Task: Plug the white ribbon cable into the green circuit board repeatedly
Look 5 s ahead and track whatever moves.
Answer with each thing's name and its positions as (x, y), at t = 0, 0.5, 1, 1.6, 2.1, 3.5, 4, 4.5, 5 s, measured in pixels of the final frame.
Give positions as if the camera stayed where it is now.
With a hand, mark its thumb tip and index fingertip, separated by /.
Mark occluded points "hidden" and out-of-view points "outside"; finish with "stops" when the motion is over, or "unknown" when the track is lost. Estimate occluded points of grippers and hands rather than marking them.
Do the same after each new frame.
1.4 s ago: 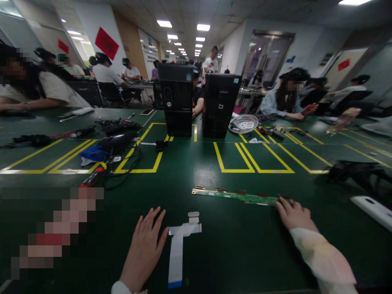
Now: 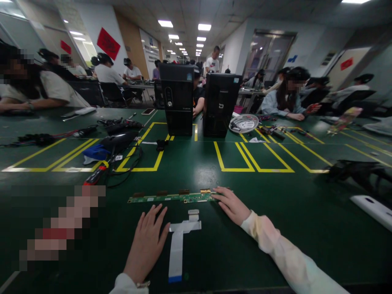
white ribbon cable: (178, 240) (195, 219) (202, 210) stops
left hand: (169, 225)/(167, 209) (197, 241)/(200, 222) (208, 232)/(209, 214) (208, 229)/(207, 213) (208, 229)/(207, 212) (209, 227)/(208, 213) (207, 225)/(207, 213) (204, 224)/(207, 211) (204, 224)/(206, 210)
right hand: (220, 204)/(211, 197) (217, 212)/(210, 200) stops

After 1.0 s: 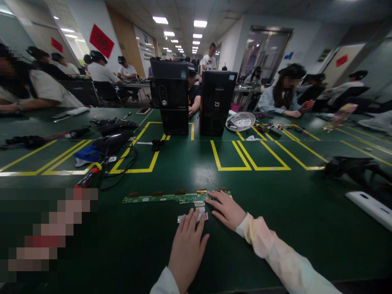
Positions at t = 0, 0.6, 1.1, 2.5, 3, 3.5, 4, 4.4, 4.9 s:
left hand: (204, 233)/(205, 214) (204, 230)/(203, 213) (204, 230)/(203, 213) (205, 228)/(204, 213) (203, 226)/(203, 213) (200, 224)/(203, 211) (200, 225)/(202, 211) (199, 226)/(203, 211) (204, 227)/(204, 212)

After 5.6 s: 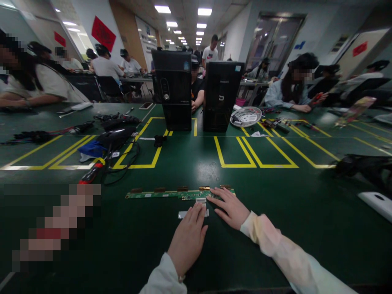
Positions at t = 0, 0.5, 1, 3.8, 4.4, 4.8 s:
white ribbon cable: (186, 215) (185, 215) (187, 226) (305, 187) (309, 199) (307, 203)
long green circuit board: (179, 194) (179, 195) (179, 195) (328, 191) (329, 192) (337, 201)
left hand: (205, 225)/(207, 208) (209, 225)/(206, 207) (175, 221)/(174, 203) (159, 227)/(159, 209) stops
right hand: (216, 210)/(207, 198) (216, 209)/(207, 198) (216, 209)/(208, 197) (322, 199)/(324, 194) (323, 199)/(324, 199) (318, 206)/(317, 202)

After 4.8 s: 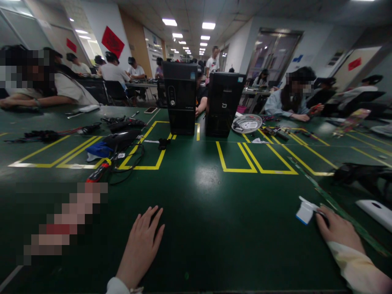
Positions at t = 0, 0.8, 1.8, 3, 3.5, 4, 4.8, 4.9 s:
white ribbon cable: (307, 209) (214, 214) (170, 231) stops
long green circuit board: (334, 205) (334, 205) (334, 205) hidden hidden (219, 188) (181, 191) (181, 191)
right hand: (318, 213)/(317, 209) (222, 226)/(219, 211) (256, 213)/(264, 204) unknown

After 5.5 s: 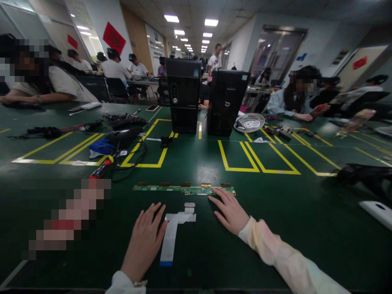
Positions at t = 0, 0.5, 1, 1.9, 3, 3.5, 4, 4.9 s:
white ribbon cable: (173, 229) (188, 217) (194, 210) (187, 209) (186, 209) (186, 208) (189, 219) (189, 219)
left hand: (166, 222)/(165, 207) (180, 224)/(184, 209) (201, 225)/(202, 209) (209, 220)/(209, 203) (212, 221)/(206, 202) (210, 220)/(207, 201) (177, 218)/(175, 201) (157, 220)/(155, 205)

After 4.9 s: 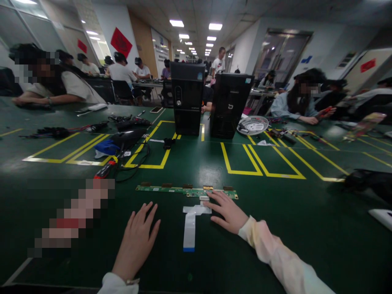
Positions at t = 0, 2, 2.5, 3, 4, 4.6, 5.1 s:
white ribbon cable: (191, 221) hidden (315, 194) (298, 196) (259, 198) (198, 224) (194, 232)
long green circuit board: (187, 191) hidden (333, 194) (335, 197) (344, 208) stops

